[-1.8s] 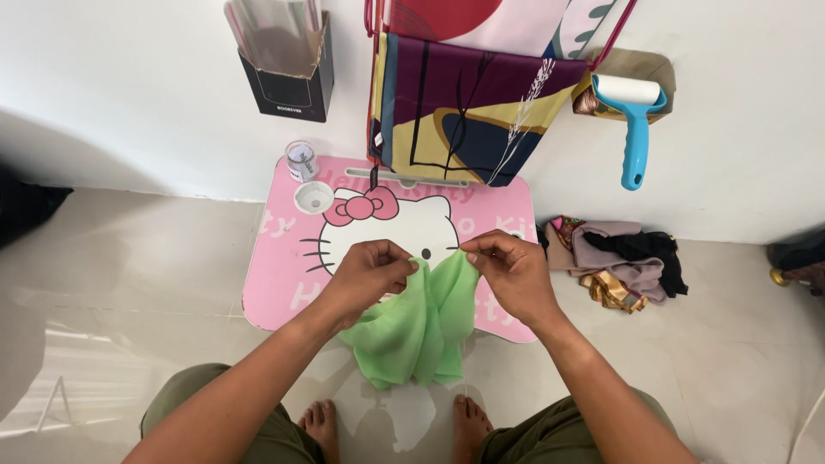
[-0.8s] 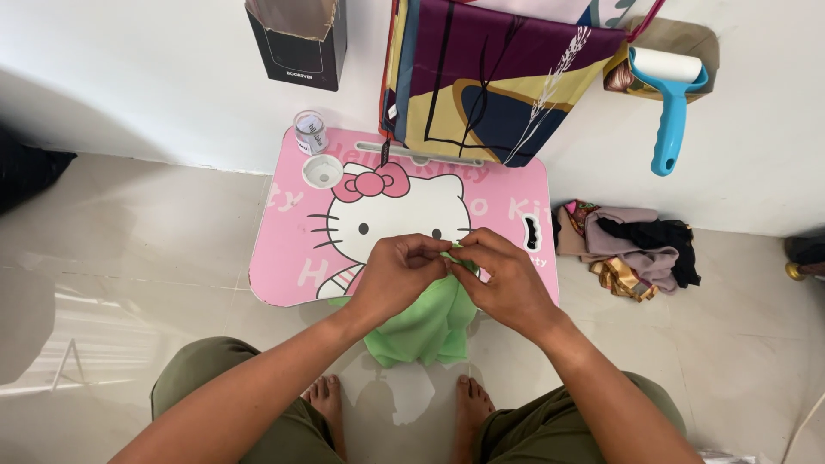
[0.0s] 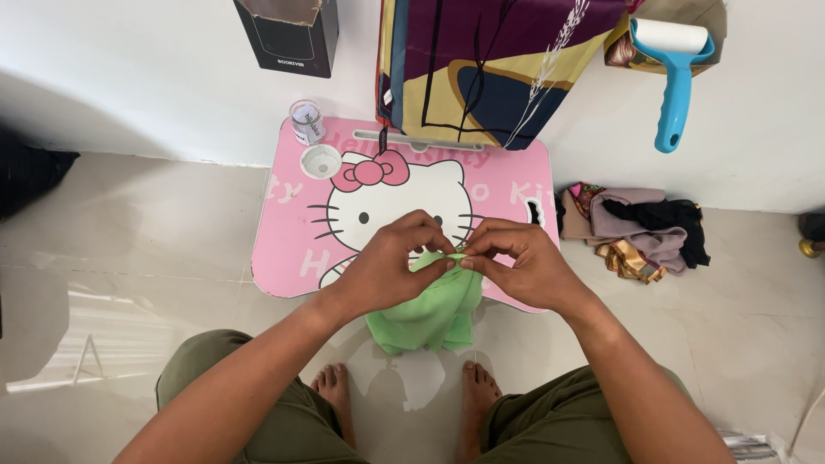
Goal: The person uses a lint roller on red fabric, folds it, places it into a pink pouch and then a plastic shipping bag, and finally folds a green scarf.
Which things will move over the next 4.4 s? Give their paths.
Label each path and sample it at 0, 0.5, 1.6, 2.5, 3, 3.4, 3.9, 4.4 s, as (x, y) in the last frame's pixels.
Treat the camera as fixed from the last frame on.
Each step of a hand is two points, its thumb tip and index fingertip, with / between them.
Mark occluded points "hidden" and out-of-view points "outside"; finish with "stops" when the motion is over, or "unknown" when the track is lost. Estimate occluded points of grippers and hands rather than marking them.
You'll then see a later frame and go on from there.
green floral scarf: (428, 313) (424, 318) (465, 312) (455, 323) (452, 323) (493, 270) (539, 269) (569, 274)
left hand: (447, 268)/(449, 256) (446, 262)/(449, 263) (457, 349)/(448, 348) (469, 282)/(476, 285) (465, 281)/(459, 295) (436, 323)/(422, 325) (383, 325)/(380, 309) (396, 328)/(375, 297)
right hand: (467, 263)/(463, 265) (452, 271)/(454, 256) (507, 292)/(496, 305) (497, 267)/(489, 270) (485, 263)/(478, 265) (609, 215)/(603, 198) (720, 201)/(718, 189) (788, 212)/(785, 204)

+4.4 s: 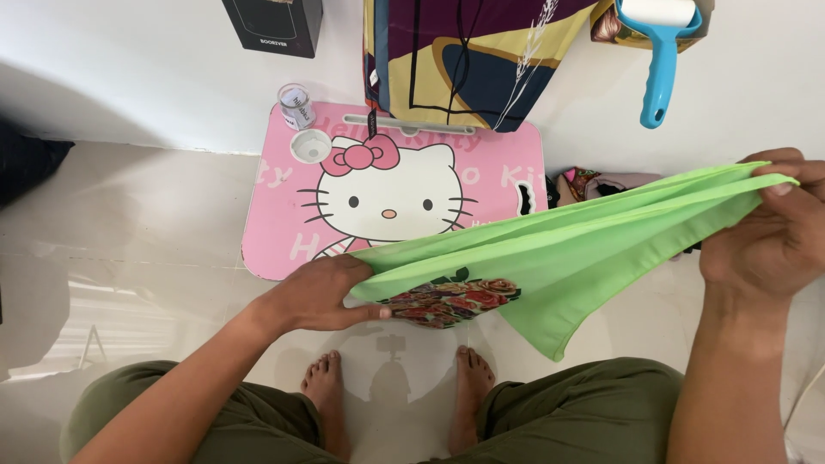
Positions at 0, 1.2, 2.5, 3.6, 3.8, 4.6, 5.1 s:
green floral scarf: (554, 258) (529, 255) (452, 252) (447, 266) (445, 279) (405, 286) (427, 307)
left hand: (383, 314)/(363, 283) (359, 258)/(343, 261) (201, 221)/(150, 243) (141, 196)/(124, 199) (141, 197)/(128, 191) (67, 220)/(77, 199) (114, 239)/(107, 235)
right hand: (776, 191)/(774, 183) (808, 207)/(797, 182) (746, 182)/(754, 171) (781, 216)/(771, 207) (753, 260)/(758, 252) (719, 254)/(729, 235) (730, 282)/(744, 256)

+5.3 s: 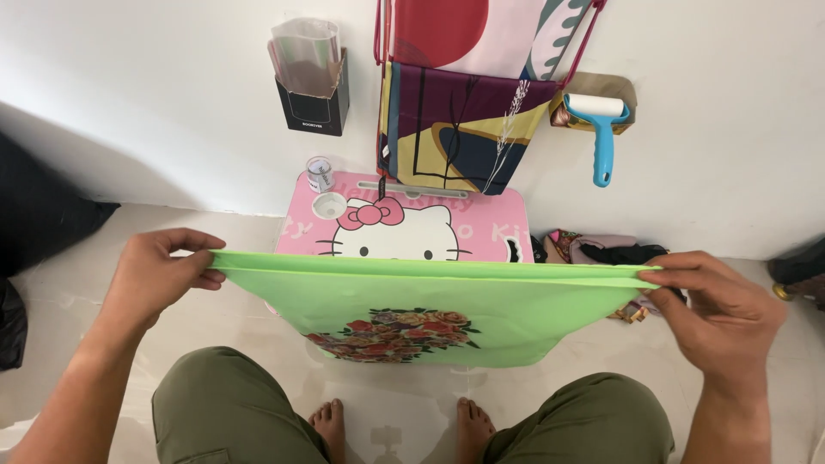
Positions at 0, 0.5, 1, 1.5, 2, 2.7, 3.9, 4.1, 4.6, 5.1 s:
green floral scarf: (432, 307) (425, 317) (436, 323) (445, 322) (450, 319) (466, 327) (443, 311) (439, 313) (427, 262) (409, 212)
left hand: (205, 258)/(220, 253) (213, 265)/(221, 263) (221, 267)/(229, 257) (218, 267)/(234, 261) (211, 265)/(233, 265) (239, 296)/(238, 270) (188, 237)/(180, 231) (179, 238)/(172, 241) (212, 183)/(198, 173) (250, 133)/(248, 103)
right hand: (647, 293)/(650, 270) (642, 298)/(649, 279) (664, 300)/(670, 282) (676, 300)/(684, 283) (677, 299)/(685, 285) (720, 292)/(732, 278) (693, 283)/(700, 259) (688, 296)/(691, 279) (653, 221)/(647, 218) (568, 156)/(574, 150)

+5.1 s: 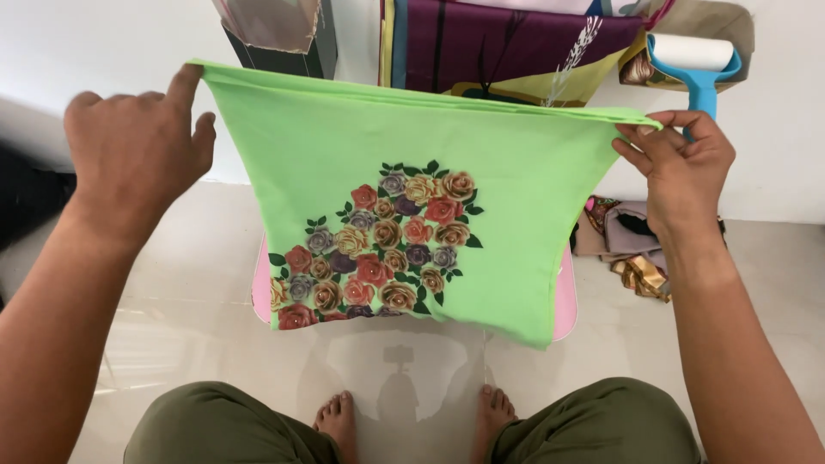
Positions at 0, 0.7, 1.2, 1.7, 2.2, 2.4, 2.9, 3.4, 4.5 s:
green floral scarf: (419, 213) (418, 249) (436, 166) (432, 285) (424, 318) (418, 289) (412, 291) (411, 287) (414, 269)
left hand: (191, 105)/(178, 59) (193, 183)/(115, 107) (128, 9)/outside (120, 380)/(122, 356) (229, 343)/(223, 332) (248, 290)/(245, 279) (267, 242)/(261, 239) (284, 256)/(274, 248) (279, 204)/(276, 186)
right hand: (645, 129)/(655, 120) (699, 184)/(708, 176) outside (747, 398)/(738, 374) (630, 350)/(619, 340) (580, 296)/(577, 287) (539, 235)/(539, 230) (536, 236)/(536, 232) (548, 205)/(548, 201)

